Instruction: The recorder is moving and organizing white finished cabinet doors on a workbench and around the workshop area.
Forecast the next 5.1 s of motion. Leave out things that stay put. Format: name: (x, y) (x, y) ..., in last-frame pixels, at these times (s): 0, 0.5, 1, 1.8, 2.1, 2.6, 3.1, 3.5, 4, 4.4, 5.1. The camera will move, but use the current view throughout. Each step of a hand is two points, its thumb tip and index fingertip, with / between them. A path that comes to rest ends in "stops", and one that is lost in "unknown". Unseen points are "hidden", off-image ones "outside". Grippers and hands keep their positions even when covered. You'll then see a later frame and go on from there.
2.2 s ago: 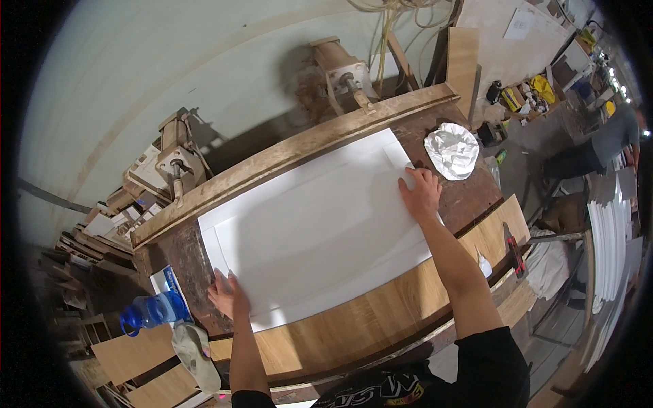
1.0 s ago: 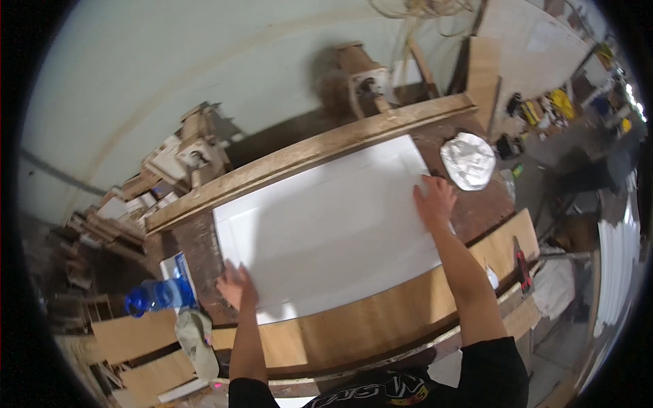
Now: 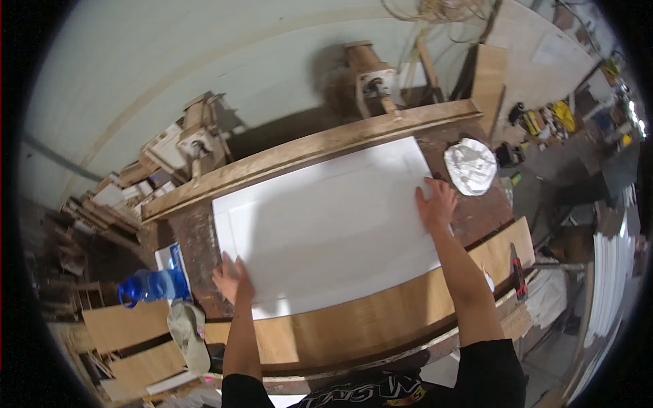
white cabinet door: (331, 231) (332, 228) (335, 229) (347, 219) (374, 304) (374, 350) (372, 339) (364, 338) (349, 347) (358, 336) (328, 384)
left hand: (239, 262)/(225, 254) (240, 262)/(224, 253) (236, 258)/(220, 252) (182, 285)/(190, 275) (187, 349)/(201, 339) (260, 394)/(259, 376) (270, 397)/(270, 390) (266, 398)/(272, 393) (294, 406)/(303, 391) (326, 399)/(331, 388) outside/(321, 406)
right hand: (421, 190)/(430, 180) (422, 192)/(430, 182) (426, 186)/(435, 176) (480, 199)/(476, 185) (528, 268)/(511, 260) (499, 323)/(479, 327) (478, 350)/(474, 339) (475, 346)/(473, 336) (492, 305)/(490, 294) (475, 250)/(474, 238) (421, 339)/(416, 327)

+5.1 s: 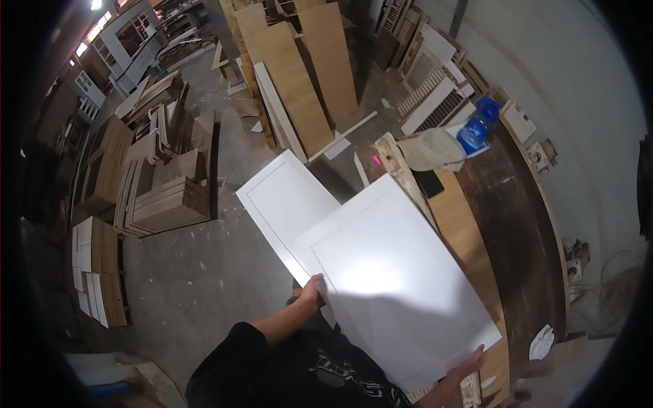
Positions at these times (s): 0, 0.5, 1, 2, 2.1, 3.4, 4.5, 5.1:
white cabinet door: (396, 289) (304, 230) (297, 219) (305, 220) stops
white cabinet door: hidden hidden hidden hidden hidden outside (505, 304) (517, 273)
left hand: (320, 273)/(329, 280) (254, 228)/(259, 229) (253, 218)/(256, 221) (278, 270)/(275, 275) (278, 273)/(275, 279) (354, 399)/(376, 394) (468, 239)/(470, 246) (485, 233)/(476, 242)
right hand: (485, 345)/(480, 341) (382, 263)/(388, 267) (371, 250)/(374, 252) (321, 367)/(320, 367) (322, 369)/(320, 369) outside (476, 393)/(475, 391) (517, 335)/(517, 337)

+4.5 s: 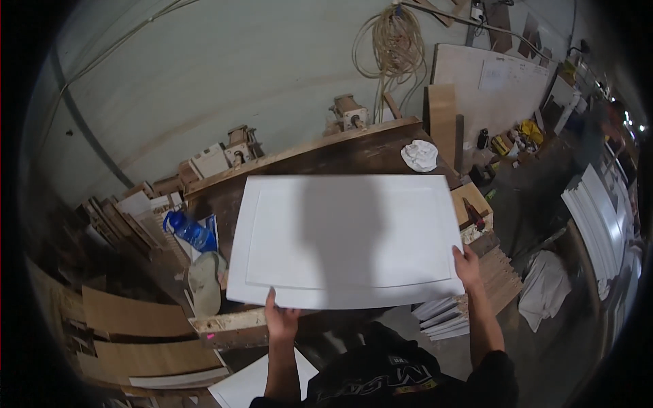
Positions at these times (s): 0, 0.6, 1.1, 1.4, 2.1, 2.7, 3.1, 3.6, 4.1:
white cabinet door: (349, 243) (334, 206) (329, 192) (330, 198) (333, 197) (334, 196) (335, 196) (330, 198) (328, 200)
left hand: (272, 290)/(283, 283) (282, 251)/(292, 255) (270, 246)/(260, 240) (264, 248)/(251, 240) (263, 224)/(255, 219) stops
right hand: (455, 247)/(453, 245) (404, 194)/(408, 190) (397, 191)/(400, 182) (401, 192)/(405, 181) (388, 177)/(392, 169) stops

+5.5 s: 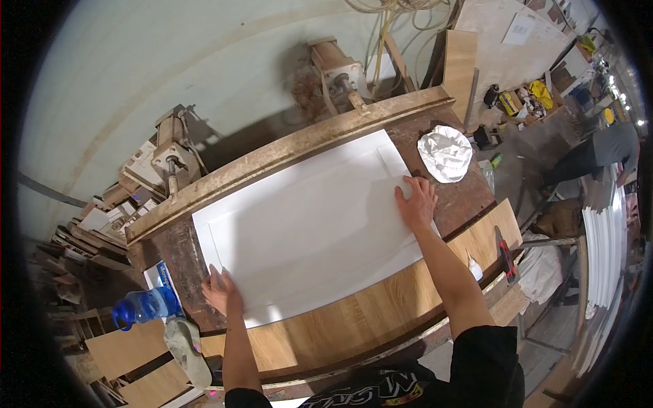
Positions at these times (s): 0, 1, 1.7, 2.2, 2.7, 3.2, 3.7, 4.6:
white cabinet door: (314, 230) (322, 231) (359, 343) (356, 326) (357, 324) (355, 324) (358, 322) (309, 397)
left hand: (225, 272)/(210, 265) (166, 317)/(177, 308) outside/(266, 392) (280, 406)/(274, 396) (273, 407)/(277, 393) (308, 400)/(315, 386) (313, 394)/(320, 382) outside
right hand: (399, 190)/(407, 178) (476, 195)/(463, 188) (489, 306)/(469, 308) (474, 333)/(471, 324) (484, 308)/(478, 305) (456, 252)/(451, 247) (465, 251)/(448, 250) (319, 382)/(318, 371)

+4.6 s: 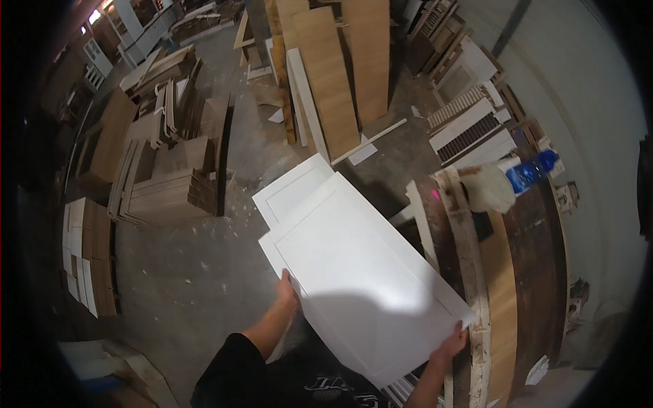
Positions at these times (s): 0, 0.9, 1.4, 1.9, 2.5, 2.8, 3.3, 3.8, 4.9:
white cabinet door: (357, 280) (336, 231) stops
white cabinet door: hidden hidden hidden outside outside outside (523, 386) (532, 340) (537, 309)
left hand: (287, 268)/(295, 270) (277, 241)/(269, 243) (302, 310)/(301, 312) (314, 332)/(318, 325) (380, 405)/(393, 396) outside (524, 391)/(522, 391) (534, 236)/(534, 241) (508, 254)/(514, 238)
right hand: (461, 321)/(460, 317) (401, 297)/(404, 296) (354, 399)/(350, 397) outside outside unknown

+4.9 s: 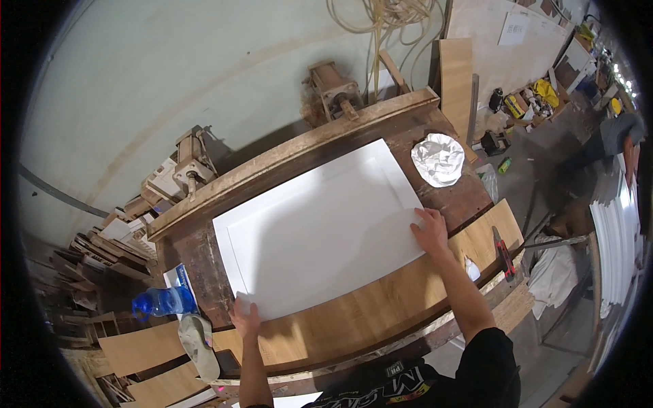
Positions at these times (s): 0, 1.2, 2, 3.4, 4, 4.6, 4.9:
white cabinet door: (321, 233) (313, 234) (313, 236) (315, 236) (294, 232) (304, 296) (328, 355)
left hand: (253, 302)/(237, 292) (236, 273)/(221, 266) (238, 272)/(223, 265) (240, 271)/(225, 266) (209, 270)/(212, 267) (195, 334)/(189, 325) (224, 384)/(227, 372)
right hand: (413, 224)/(418, 207) (393, 197)/(400, 185) (395, 196)/(401, 185) (400, 192)/(409, 179) (425, 167)/(419, 165) (503, 217)/(480, 207) (529, 261)/(492, 262)

